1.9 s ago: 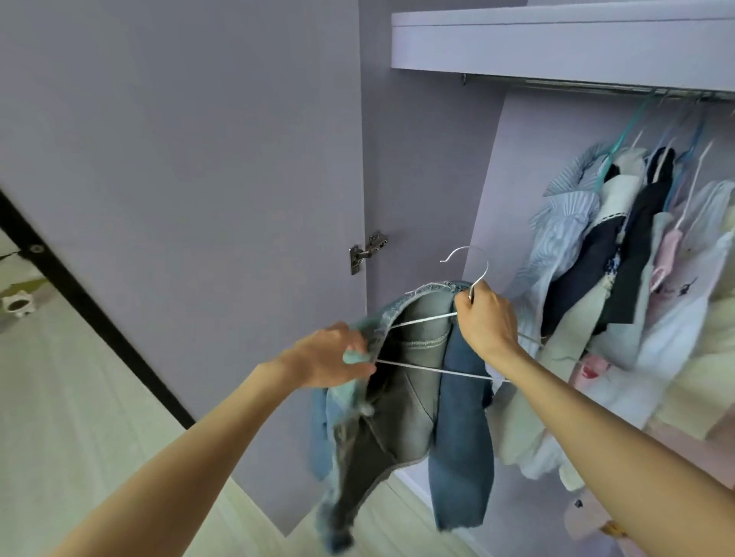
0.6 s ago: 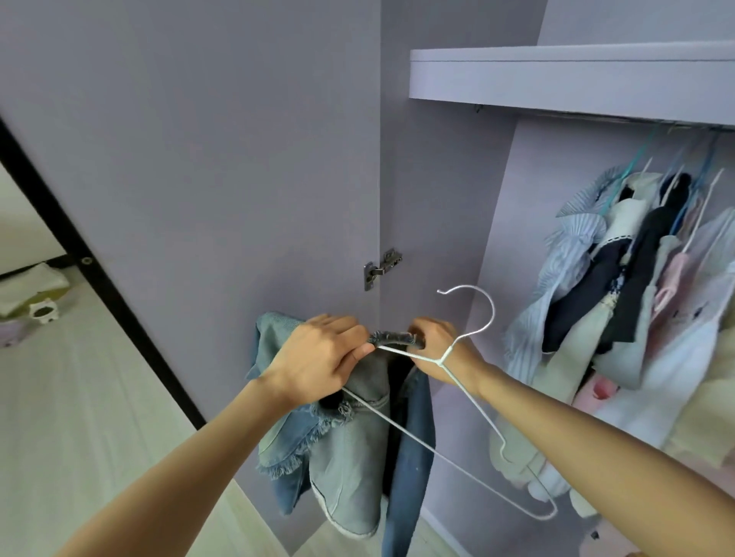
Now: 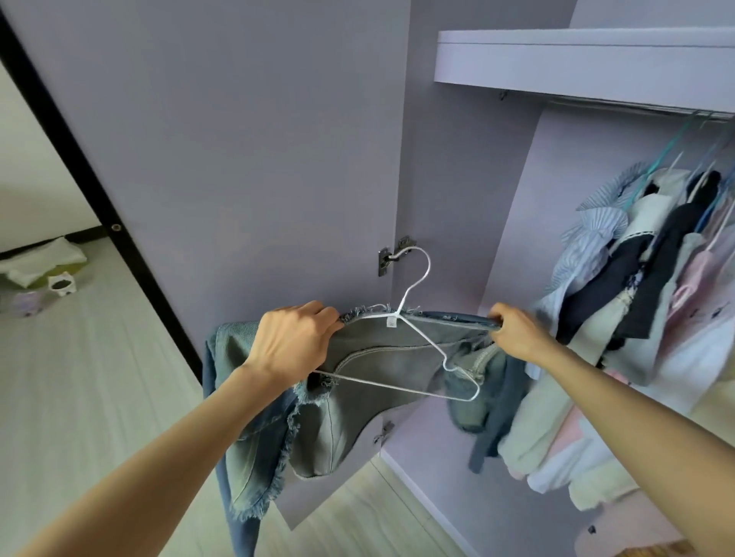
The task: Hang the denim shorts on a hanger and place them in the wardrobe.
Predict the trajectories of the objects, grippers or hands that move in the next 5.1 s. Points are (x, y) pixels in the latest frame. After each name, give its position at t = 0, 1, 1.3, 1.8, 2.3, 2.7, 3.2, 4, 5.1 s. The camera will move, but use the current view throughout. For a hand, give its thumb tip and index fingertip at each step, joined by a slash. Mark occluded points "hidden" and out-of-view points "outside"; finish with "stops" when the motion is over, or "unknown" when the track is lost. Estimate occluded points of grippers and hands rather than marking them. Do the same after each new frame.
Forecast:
frayed blue denim garment: (345, 396) (358, 387) (372, 371) (356, 378) (361, 366) (365, 359) (367, 365) (423, 371) (406, 380)
white wire hanger: (399, 318) (373, 300) (369, 268) (396, 274) (387, 265) (389, 262) (408, 270) (492, 285) (437, 275)
left hand: (327, 329)/(318, 337) (303, 348)/(306, 343) (303, 318)/(306, 322) (340, 291)/(335, 300) (330, 289)/(327, 303) (337, 296)/(334, 305) (353, 291)/(344, 304) (353, 314)/(320, 316) (357, 293)/(342, 302)
right hand: (492, 331)/(488, 321) (519, 299)/(509, 285) (521, 298)/(501, 276) (450, 357)/(447, 361) (443, 303)/(463, 284) (477, 269)/(473, 254) (415, 279)/(409, 254) (499, 265)/(490, 278) (524, 303)/(494, 280)

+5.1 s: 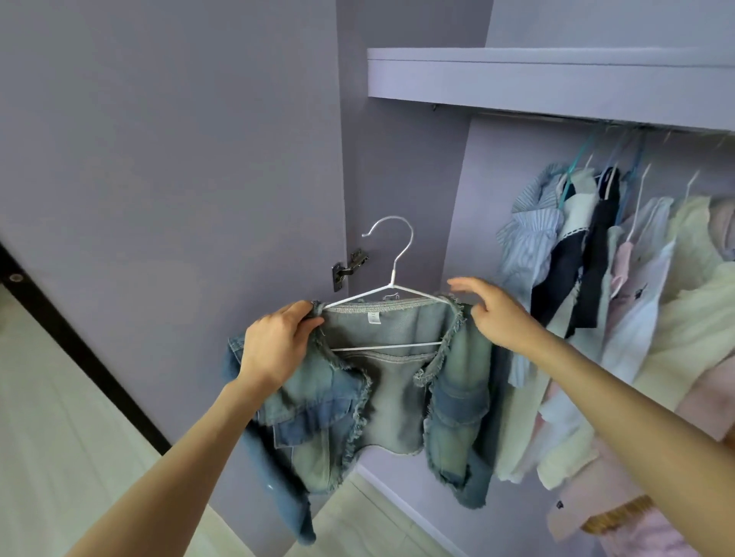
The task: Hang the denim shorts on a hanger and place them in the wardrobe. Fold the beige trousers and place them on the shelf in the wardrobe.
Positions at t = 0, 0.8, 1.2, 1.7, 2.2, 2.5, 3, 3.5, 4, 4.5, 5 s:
frayed blue denim garment: (373, 396) (469, 390) (456, 336) (472, 270) (484, 297) (473, 325) (473, 325) hidden hidden hidden hidden
white wire hanger: (392, 288) (448, 256) (482, 186) (521, 157) (534, 168) (537, 166) hidden hidden hidden hidden hidden
left hand: (313, 314)/(298, 326) (399, 268)/(400, 263) (421, 187)/(425, 145) (469, 147)/(491, 80) (455, 159)/(480, 95) (430, 221)/(442, 173) (250, 443)/(246, 420) outside unknown
right hand: (476, 305)/(447, 285) (519, 335)/(530, 347) (509, 281)/(503, 277) (511, 214)/(518, 210) (519, 227)/(535, 213) (502, 250)/(510, 232) (333, 415)/(322, 422) outside unknown

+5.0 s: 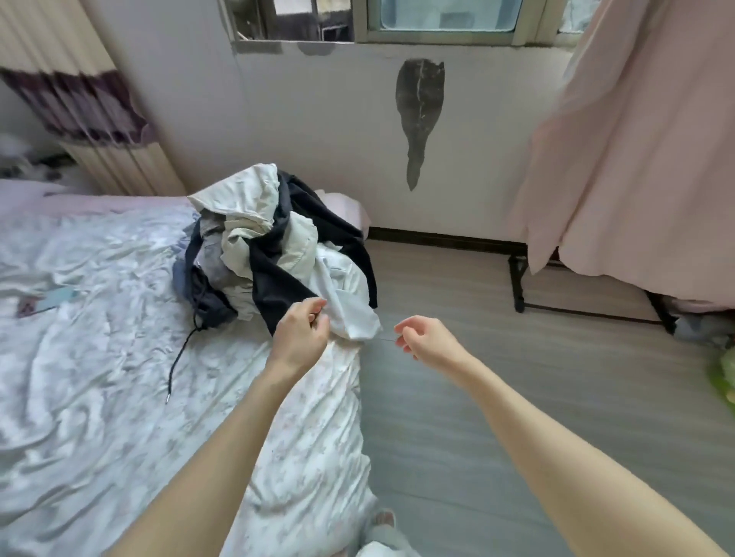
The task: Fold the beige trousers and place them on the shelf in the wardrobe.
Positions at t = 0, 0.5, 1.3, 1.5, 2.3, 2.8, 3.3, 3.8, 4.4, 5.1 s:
beige cargo trousers: (243, 209) (243, 209) (251, 211) (254, 217) (201, 314) (222, 329) (225, 326) (237, 268) (107, 313) (79, 389)
black jeans: (276, 276) (276, 276) (276, 276) (276, 276) (276, 276) (276, 276) (288, 218) (289, 247) (180, 260) (249, 270)
left hand: (323, 313)/(325, 299) (264, 210)/(264, 206) (234, 201)/(206, 210) (230, 201)/(236, 207) (127, 345)/(126, 361) (163, 355)/(157, 369) (244, 259)/(220, 259) (196, 250)/(202, 251) outside outside
right hand: (410, 329)/(391, 330) (332, 193)/(322, 195) (251, 174)/(258, 166) (259, 184)/(260, 191) (209, 274)/(209, 283) (221, 285)/(213, 283) (260, 238)/(265, 234) (255, 196)/(257, 200) (108, 158)/(98, 158) (88, 325)/(75, 321)

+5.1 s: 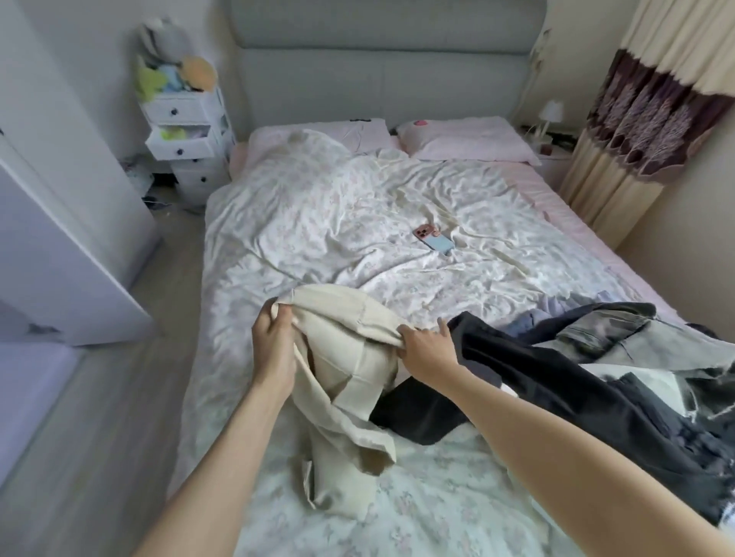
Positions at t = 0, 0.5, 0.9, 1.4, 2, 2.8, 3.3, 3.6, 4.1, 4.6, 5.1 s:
beige cargo trousers: (339, 373) (326, 369) (376, 428) (372, 447) (399, 473) outside hidden hidden hidden hidden hidden
left hand: (284, 305)/(294, 299) (271, 293)/(323, 312) (382, 449)/(387, 441) (319, 412)/(308, 405) (372, 408)/(370, 365) outside unknown
right hand: (399, 339)/(400, 321) (372, 360)/(348, 340) (445, 463)/(444, 465) (382, 402)/(395, 361) (408, 382)/(428, 375) outside unknown

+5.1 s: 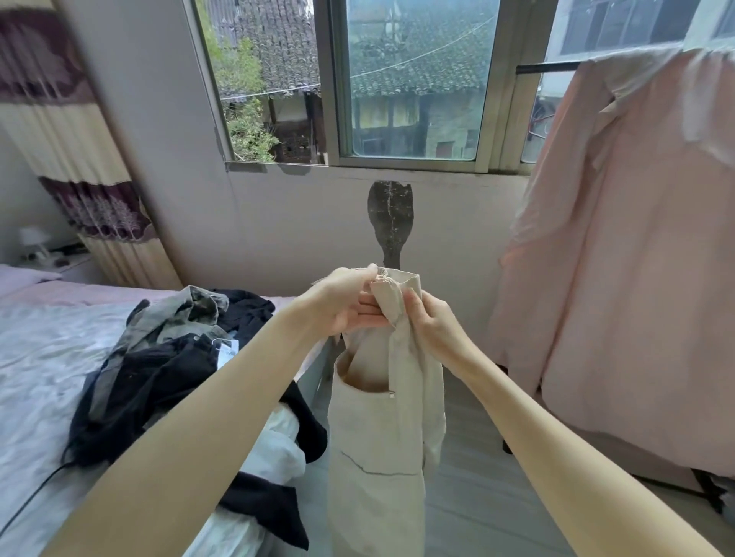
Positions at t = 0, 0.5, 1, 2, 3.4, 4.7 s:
beige cargo trousers: (382, 413) (365, 412) (376, 396) (398, 405) outside (15, 546)
left hand: (378, 273)/(395, 291) (335, 284)/(298, 249) (335, 296)/(334, 266) (380, 301)/(353, 293) outside (121, 485)/(121, 486)
right hand: (401, 286)/(387, 298) (394, 307)/(385, 303) (437, 289)/(426, 277) (446, 299)/(460, 284) outside (216, 502)/(207, 507)

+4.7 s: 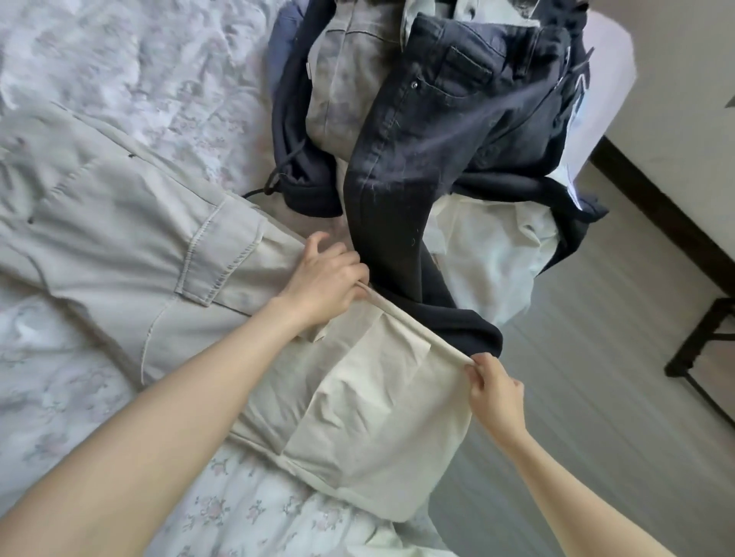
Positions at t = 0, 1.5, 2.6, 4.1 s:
beige cargo trousers: (230, 293) (165, 258) (211, 322) (233, 300)
left hand: (366, 283)/(359, 279) (55, 193)/outside (119, 299)/(144, 260) (152, 262)/(120, 249)
right hand: (479, 368)/(469, 369) (101, 210)/(90, 175) (177, 214)/(140, 210) (188, 232)/(148, 198)

